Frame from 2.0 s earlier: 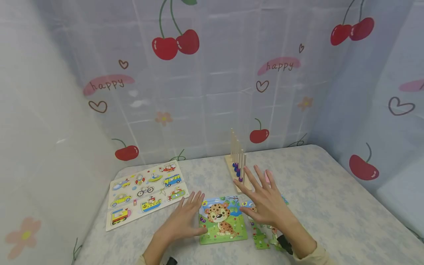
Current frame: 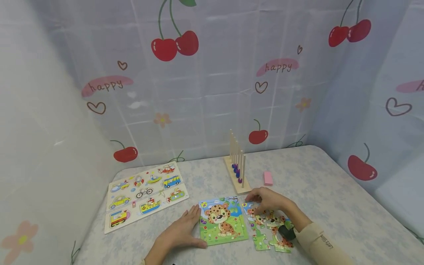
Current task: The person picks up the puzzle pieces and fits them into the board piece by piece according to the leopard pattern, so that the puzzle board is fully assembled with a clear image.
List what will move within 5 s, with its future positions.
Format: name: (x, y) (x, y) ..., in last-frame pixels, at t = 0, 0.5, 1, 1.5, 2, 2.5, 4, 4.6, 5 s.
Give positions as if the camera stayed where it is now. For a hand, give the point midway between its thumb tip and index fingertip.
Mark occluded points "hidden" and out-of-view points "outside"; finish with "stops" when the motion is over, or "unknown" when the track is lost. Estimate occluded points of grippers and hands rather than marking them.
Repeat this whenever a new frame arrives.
blue corner puzzle piece with yellow logo: (250, 208) (250, 208) (246, 206) (222, 202) (208, 207) stops
right hand: (251, 208) (251, 208) (248, 205) (224, 202) (212, 205) (210, 209) (224, 204) (249, 205) (263, 207)

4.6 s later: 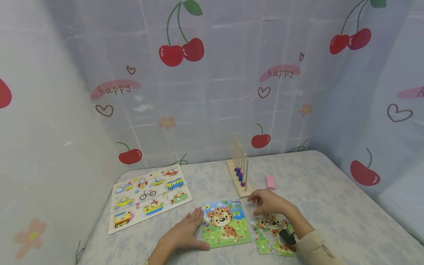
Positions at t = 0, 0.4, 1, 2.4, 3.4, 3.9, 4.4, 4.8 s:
puzzle piece with leopard forehead and sky: (267, 210) (267, 210) (266, 209) (254, 207) (221, 209) stops
right hand: (252, 207) (265, 210) (270, 210) (259, 206) (225, 208) stops

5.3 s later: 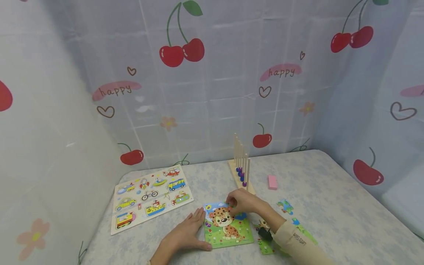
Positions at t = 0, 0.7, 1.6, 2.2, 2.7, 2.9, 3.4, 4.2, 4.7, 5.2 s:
blue and green corner puzzle piece: (285, 207) (285, 207) (285, 207) (286, 206) (286, 205) (285, 205) (281, 203) (260, 204) (244, 205) (237, 208)
right hand: (230, 210) (258, 204) (282, 206) (288, 206) (289, 206) (289, 205) (284, 203) (263, 204) (247, 205) (239, 208)

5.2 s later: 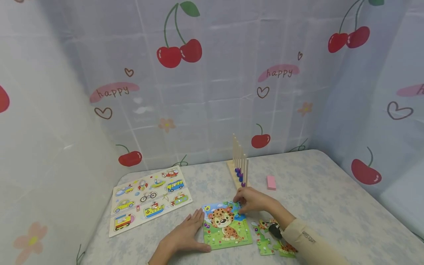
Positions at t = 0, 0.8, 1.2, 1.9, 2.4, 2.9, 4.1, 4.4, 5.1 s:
puzzle piece with leopard cheek and flowers: (260, 225) (260, 225) (260, 225) (260, 225) (260, 225) (260, 225) (259, 221) (254, 217) (224, 220)
right hand: (237, 208) (237, 209) (236, 210) (236, 209) (245, 209) (257, 223) (261, 222) (257, 219) (231, 221)

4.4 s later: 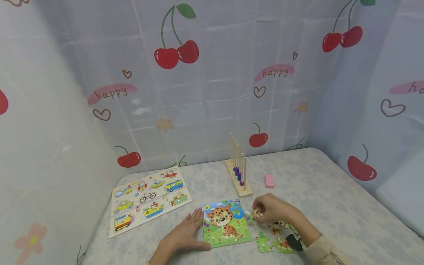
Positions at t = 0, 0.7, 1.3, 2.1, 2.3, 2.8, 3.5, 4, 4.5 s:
puzzle piece with leopard cheek and flowers: (253, 215) (224, 218) (211, 223) stops
right hand: (256, 216) (230, 219) (216, 224) (217, 221) (217, 222) (217, 222) (233, 217) (257, 216) (273, 221)

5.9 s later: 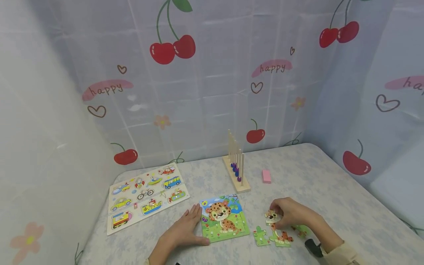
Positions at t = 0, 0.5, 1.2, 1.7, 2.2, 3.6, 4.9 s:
puzzle piece with leopard face: (272, 217) (270, 216) (255, 210) (237, 209) (224, 214) stops
right hand: (273, 221) (273, 219) (257, 210) (239, 208) (226, 214) (225, 217) (276, 213)

